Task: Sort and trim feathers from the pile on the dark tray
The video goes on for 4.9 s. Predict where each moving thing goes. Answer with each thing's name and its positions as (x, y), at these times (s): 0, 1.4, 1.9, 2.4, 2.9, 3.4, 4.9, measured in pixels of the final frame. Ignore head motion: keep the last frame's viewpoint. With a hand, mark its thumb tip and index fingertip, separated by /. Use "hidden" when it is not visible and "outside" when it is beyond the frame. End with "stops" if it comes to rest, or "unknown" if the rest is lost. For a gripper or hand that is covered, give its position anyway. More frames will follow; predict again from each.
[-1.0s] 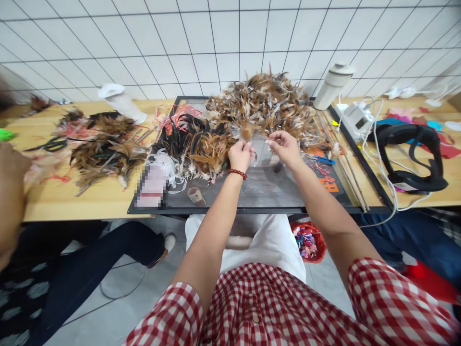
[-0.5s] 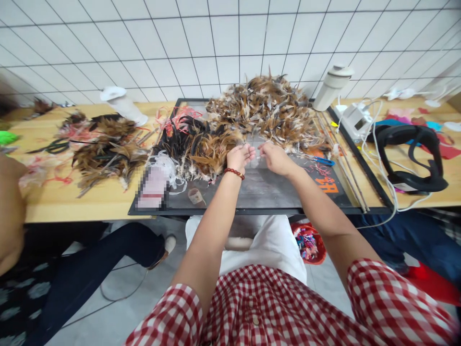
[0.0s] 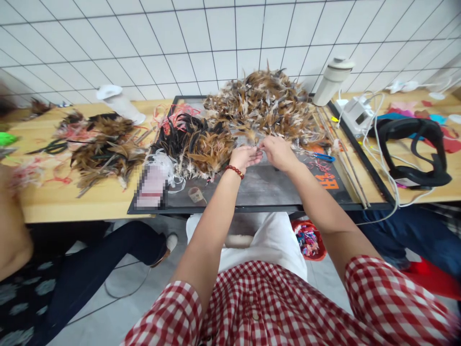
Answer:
small bunch of brown feathers: (251, 137) (247, 134) (259, 137) (249, 135) (246, 134) (249, 133) (261, 138)
right hand: (263, 148)/(258, 149) (263, 146)/(259, 148) (260, 147)/(257, 149) (252, 153)/(255, 147) (254, 157)/(256, 147) (263, 148)/(259, 151) (260, 152)/(265, 154)

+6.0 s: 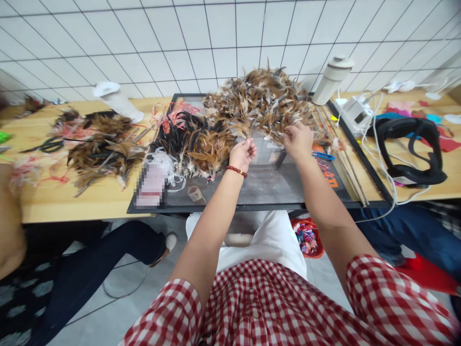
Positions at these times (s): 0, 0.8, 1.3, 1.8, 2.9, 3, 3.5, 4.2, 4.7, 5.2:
small bunch of brown feathers: (244, 131) (235, 132) (236, 133) (251, 134) (243, 129) (245, 129) (250, 130) (252, 131) (258, 134) (246, 132)
left hand: (251, 138)/(252, 139) (244, 139)/(246, 140) (245, 139)/(247, 139) (256, 142)/(258, 144) (249, 137)/(252, 139) (250, 138)/(252, 139) (255, 140)/(256, 143) (254, 142)/(253, 145) (264, 147)/(265, 150) (255, 140)/(257, 142)
right hand: (281, 133)/(282, 132) (274, 143)/(271, 142) (283, 152)/(278, 153) (262, 143)/(266, 142) (273, 137)/(268, 137) (273, 139)/(268, 141) (268, 140)/(263, 143) (276, 137)/(271, 134) (258, 142)/(264, 145) (270, 145)/(269, 143)

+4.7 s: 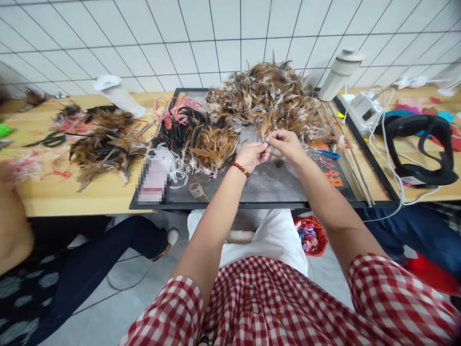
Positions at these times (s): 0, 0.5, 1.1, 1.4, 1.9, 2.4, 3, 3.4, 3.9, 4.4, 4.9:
small bunch of brown feathers: (262, 131) (249, 128) (248, 126) (254, 127) (252, 128) (251, 128) (257, 130) (258, 131) (274, 134) (250, 125) (241, 125)
left hand: (268, 144)/(268, 147) (258, 137)/(261, 139) (256, 135)/(258, 137) (265, 137)/(264, 142) (263, 139)/(262, 143) (262, 138)/(262, 140) (266, 141)/(267, 144) (265, 142)/(265, 145) (271, 149)/(275, 151) (258, 135)/(260, 139) (251, 132)/(253, 136)
right hand: (262, 139)/(267, 142) (274, 143)/(273, 141) (271, 139)/(271, 141) (264, 136)/(270, 139) (258, 148)/(262, 144) (260, 139)/(264, 142) (263, 136)/(265, 139) (261, 139)/(264, 142) (269, 142)/(270, 147) (269, 136)/(272, 138) (274, 137)/(275, 138)

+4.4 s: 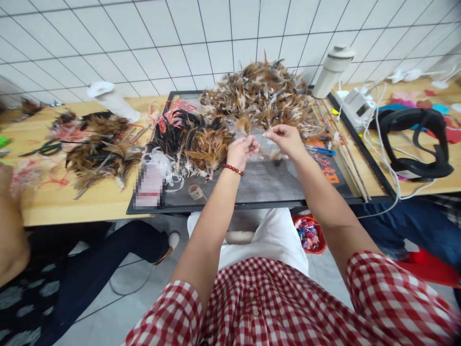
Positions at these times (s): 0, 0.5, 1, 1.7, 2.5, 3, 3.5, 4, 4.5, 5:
small bunch of brown feathers: (243, 126) (235, 126) (252, 131) (244, 128) (249, 129) (244, 127) (244, 128) (257, 130) (246, 125) (249, 127)
left hand: (252, 136)/(254, 139) (245, 133)/(248, 136) (258, 141)/(259, 145) (251, 136)/(252, 139) (257, 139)/(258, 143) (251, 137)/(253, 138) (252, 137)/(255, 139) (259, 143)/(260, 147) (250, 135)/(252, 138) (256, 138)/(258, 141)
right hand: (263, 136)/(266, 137) (268, 136)/(269, 137) (255, 143)/(261, 142) (262, 146)/(269, 145) (257, 129)/(266, 135) (259, 129)/(263, 131) (260, 128)/(267, 135) (257, 141)/(259, 142) (285, 154)/(285, 153) (254, 137)/(261, 139)

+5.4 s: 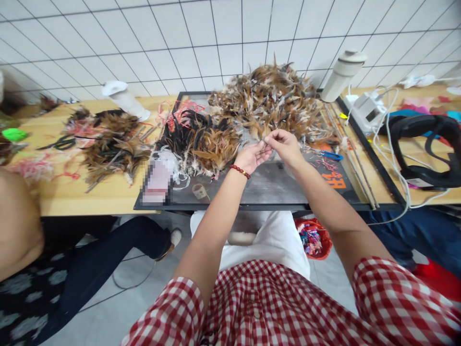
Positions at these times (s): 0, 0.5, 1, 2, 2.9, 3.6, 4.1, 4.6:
small bunch of brown feathers: (257, 131) (270, 135) (273, 135) (247, 126) (266, 134) (263, 134) (271, 138) (238, 126)
left hand: (265, 142)/(266, 144) (270, 148)/(268, 150) (276, 148)/(274, 153) (257, 134)/(256, 138) (267, 147)/(269, 152) (263, 145)/(265, 148) (271, 152)/(269, 155) (249, 132)/(250, 136)
right hand: (260, 138)/(267, 141) (270, 147)/(267, 150) (259, 144)/(270, 147) (277, 139)/(281, 140) (266, 134)/(275, 141) (273, 152)/(278, 155) (270, 148)/(275, 152) (269, 162)/(271, 161)

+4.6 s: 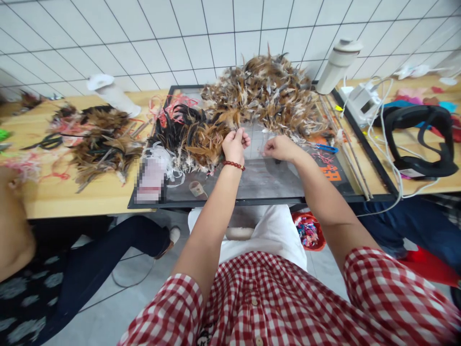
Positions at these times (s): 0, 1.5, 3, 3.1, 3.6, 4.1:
small bunch of brown feathers: (232, 120) (268, 127) (211, 115) (212, 114) (217, 116) (252, 123)
left hand: (243, 126)/(245, 130) (268, 140)/(271, 145) (223, 114)/(232, 123) (224, 116)/(233, 124) (230, 117)/(237, 124) (259, 132)/(258, 137)
right hand: (264, 156)/(267, 155) (257, 134)/(273, 140) (243, 139)/(243, 138) (260, 136)/(259, 135) (271, 122)/(267, 123) (271, 127)/(264, 119)

